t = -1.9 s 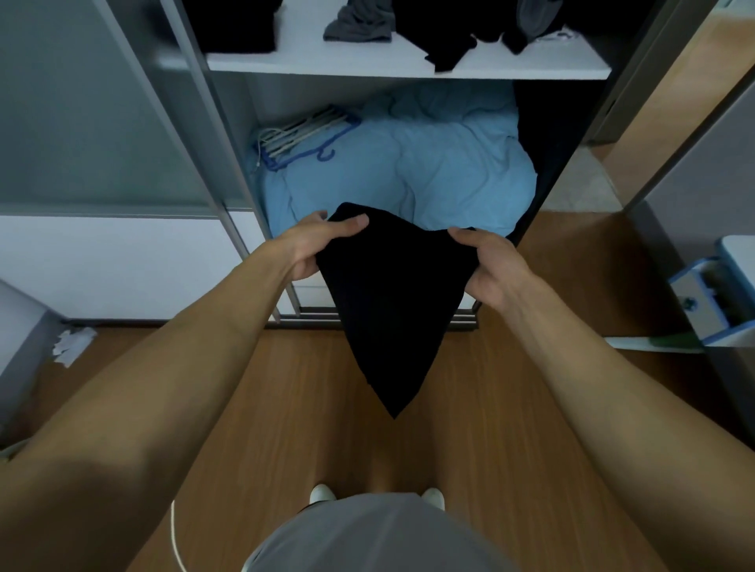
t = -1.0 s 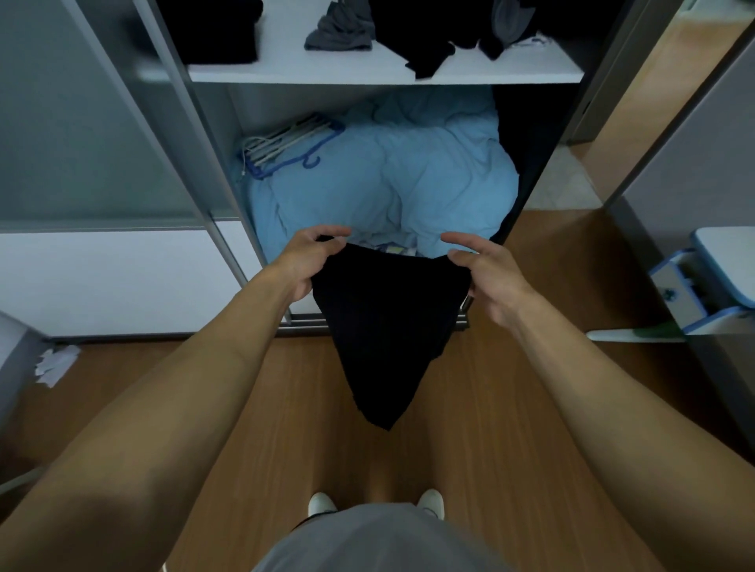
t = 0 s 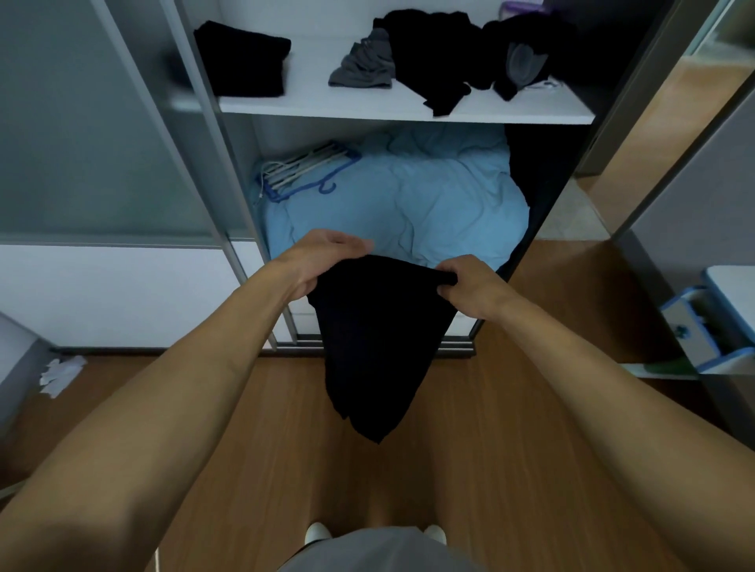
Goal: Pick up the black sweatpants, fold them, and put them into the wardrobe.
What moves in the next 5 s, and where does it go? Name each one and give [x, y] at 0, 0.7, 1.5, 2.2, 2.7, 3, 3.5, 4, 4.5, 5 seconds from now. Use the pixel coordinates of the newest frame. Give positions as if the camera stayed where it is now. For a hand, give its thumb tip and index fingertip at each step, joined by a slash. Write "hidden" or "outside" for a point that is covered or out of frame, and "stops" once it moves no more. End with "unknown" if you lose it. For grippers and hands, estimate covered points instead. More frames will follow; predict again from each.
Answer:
black sweatpants: [380, 333] [405, 309] [368, 301] [396, 341] [423, 333] [420, 330] [381, 325] [363, 329] [352, 329] [315, 268]
left hand: [372, 249]/[368, 251] [352, 259]/[351, 241] [330, 228]/[314, 213] [348, 310]/[335, 296] [385, 336]/[386, 316] [375, 314]/[384, 298] [348, 279]/[355, 266] [313, 268]/[324, 278] [318, 318]/[315, 268] [295, 234]/[300, 210]
right hand: [444, 287]/[436, 287] [448, 258]/[440, 263] [413, 282]/[403, 276] [420, 264]/[394, 271] [453, 263]/[424, 258] [476, 241]/[446, 251] [424, 306]/[413, 296] [391, 283]/[388, 278] [365, 278]/[382, 268] [339, 263]/[353, 245]

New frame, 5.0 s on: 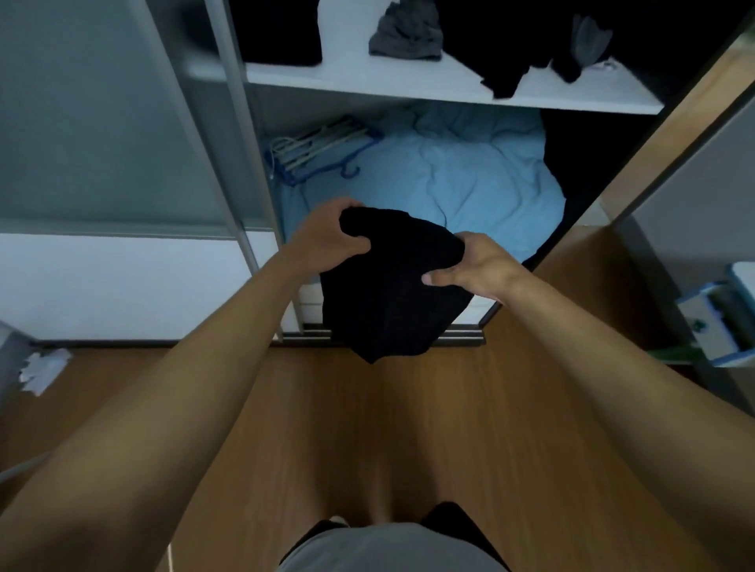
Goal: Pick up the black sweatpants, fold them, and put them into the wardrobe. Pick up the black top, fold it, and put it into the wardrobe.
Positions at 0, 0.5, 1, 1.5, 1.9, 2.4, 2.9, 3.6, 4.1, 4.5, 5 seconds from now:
black sweatpants: [389, 283] [422, 112] outside outside outside outside outside outside outside outside outside
left hand: [367, 244]/[369, 214] [356, 90]/[366, 57] outside outside outside outside outside outside outside outside [478, 13]/[456, 32]
right hand: [421, 280]/[431, 257] [469, 92]/[470, 72] outside outside outside outside outside/[302, 10] outside outside outside [503, 10]/[511, 0]

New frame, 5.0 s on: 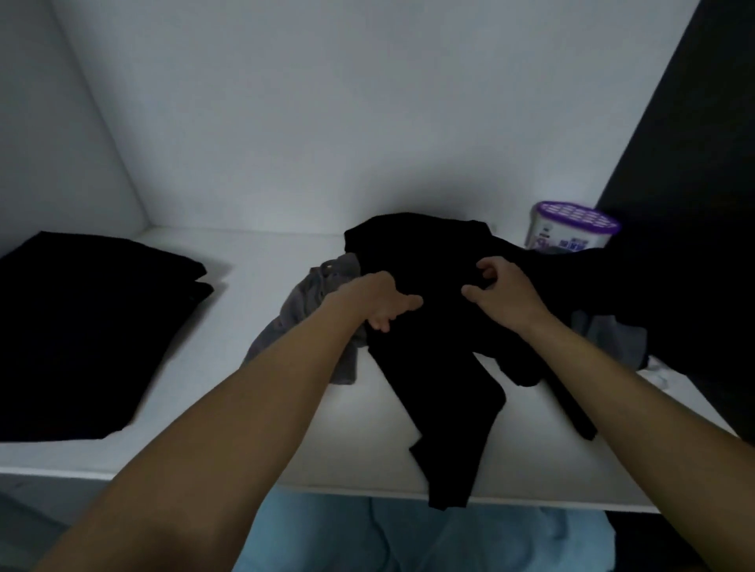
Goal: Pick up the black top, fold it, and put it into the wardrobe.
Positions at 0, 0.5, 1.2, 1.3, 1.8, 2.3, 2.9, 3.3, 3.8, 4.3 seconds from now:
black long-sleeved top: [439, 309] [438, 308] [498, 329] [499, 335] [452, 384] outside hidden hidden hidden outside
left hand: [423, 298]/[393, 316] [378, 276]/[363, 273] [470, 254]/[469, 258] [461, 258]/[459, 261] [423, 264]/[451, 284] [337, 441]/[377, 431] outside unknown
right hand: [461, 290]/[475, 270] [460, 298]/[461, 276] [467, 267]/[491, 223] [479, 265]/[479, 244] [447, 328]/[429, 302] [471, 455]/[482, 418] unknown

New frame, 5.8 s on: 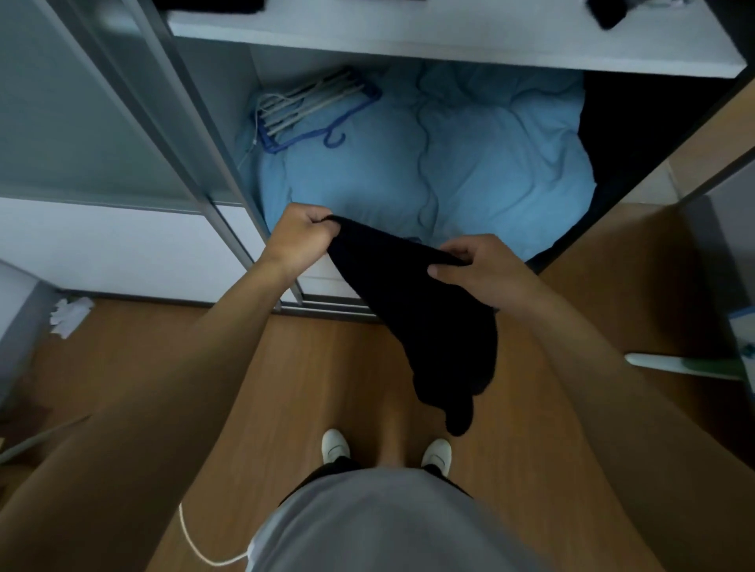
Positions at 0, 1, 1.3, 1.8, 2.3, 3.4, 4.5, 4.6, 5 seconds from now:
black long-sleeved top: [431, 309] [396, 312] [402, 316] [402, 302] [413, 298] [439, 218] [423, 239] [415, 242] [420, 228]
left hand: [330, 232]/[326, 247] [345, 260]/[343, 273] [331, 241]/[345, 247] [333, 220]/[317, 236] [338, 255]/[337, 240] [436, 82]/[451, 122] [444, 91]/[453, 125] [439, 94]/[446, 126] [459, 118]/[453, 102]
right hand: [426, 266]/[426, 262] [451, 253]/[456, 280] [433, 280]/[465, 308] [456, 259]/[464, 279] [485, 236]/[507, 243] [480, 82]/[462, 97] [461, 107]/[442, 113] [470, 100]/[436, 124] [488, 96]/[448, 107]

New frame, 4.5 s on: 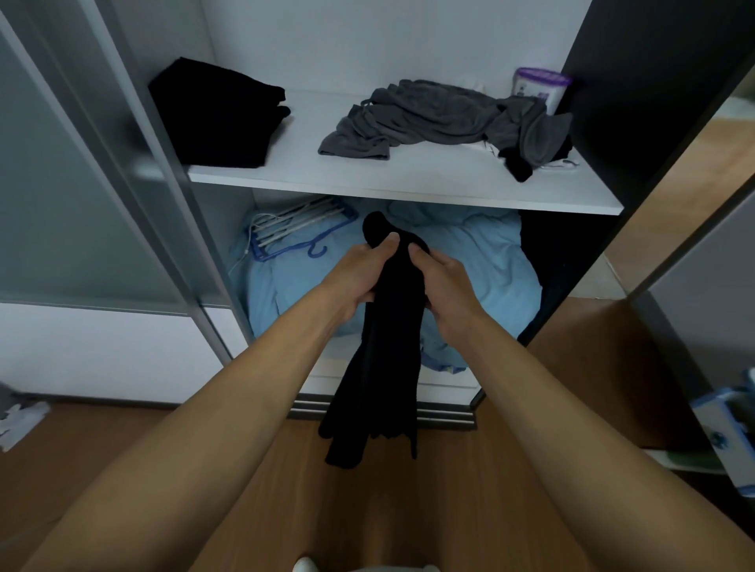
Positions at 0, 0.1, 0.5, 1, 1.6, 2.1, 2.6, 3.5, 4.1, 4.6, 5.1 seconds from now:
black long-sleeved top: [387, 342] [381, 344] [384, 332] [385, 364] [379, 380] [384, 360] [391, 359] [406, 373] [399, 361] [396, 355] [412, 364]
left hand: [397, 232]/[407, 253] [394, 233]/[402, 253] [408, 251]/[405, 238] [408, 266]/[407, 284] [406, 274]/[400, 298] [418, 282]/[414, 292] [406, 288]/[399, 272] [371, 349]/[361, 347] [361, 360]/[359, 357] [364, 328]/[383, 317] [390, 300]/[395, 307]
right hand: [409, 244]/[396, 247] [415, 239]/[392, 254] [427, 238]/[401, 242] [406, 282]/[409, 261] [402, 285]/[399, 277] [425, 271]/[427, 278] [413, 267]/[417, 273] [410, 284]/[417, 290] [407, 259]/[412, 269] [402, 260]/[408, 268] [395, 264]/[395, 268]

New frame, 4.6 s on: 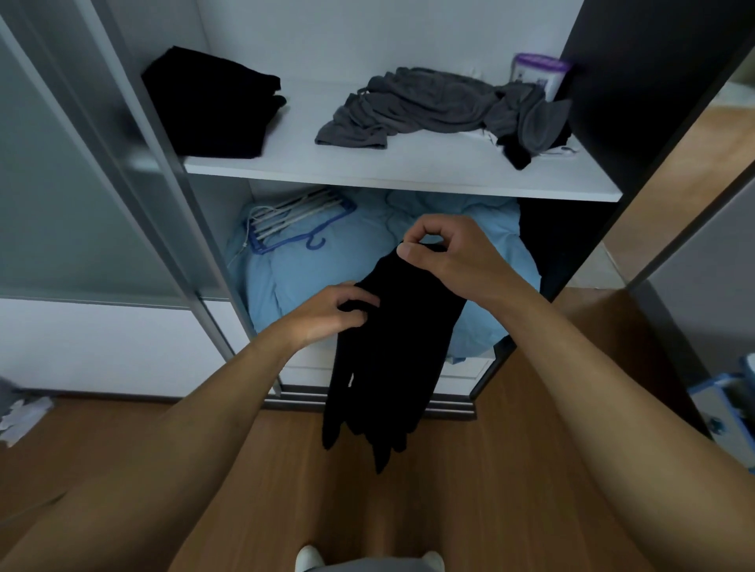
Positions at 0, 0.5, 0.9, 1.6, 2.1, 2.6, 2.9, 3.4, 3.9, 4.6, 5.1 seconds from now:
black long-sleeved top: [395, 342] [412, 351] [421, 365] [384, 367] [393, 353] [398, 372] [395, 358] [403, 362] [403, 382] [401, 331] [392, 352]
left hand: [364, 316]/[382, 306] [389, 288]/[394, 295] [395, 311]/[398, 314] [340, 320]/[345, 331] [387, 311]/[373, 319] [393, 307]/[396, 320] [399, 304]/[416, 309] [383, 314]/[381, 321] [362, 329]/[362, 328] [357, 341]/[353, 342] [320, 323]/[335, 318]
right hand: [401, 247]/[406, 255] [393, 251]/[394, 255] [397, 269]/[400, 275] [403, 301]/[395, 295] [417, 265]/[432, 276] [435, 301]/[417, 303] [449, 306]/[457, 314] [398, 306]/[428, 319] [405, 337]/[436, 339] [425, 240]/[423, 246] [445, 293]/[452, 271]

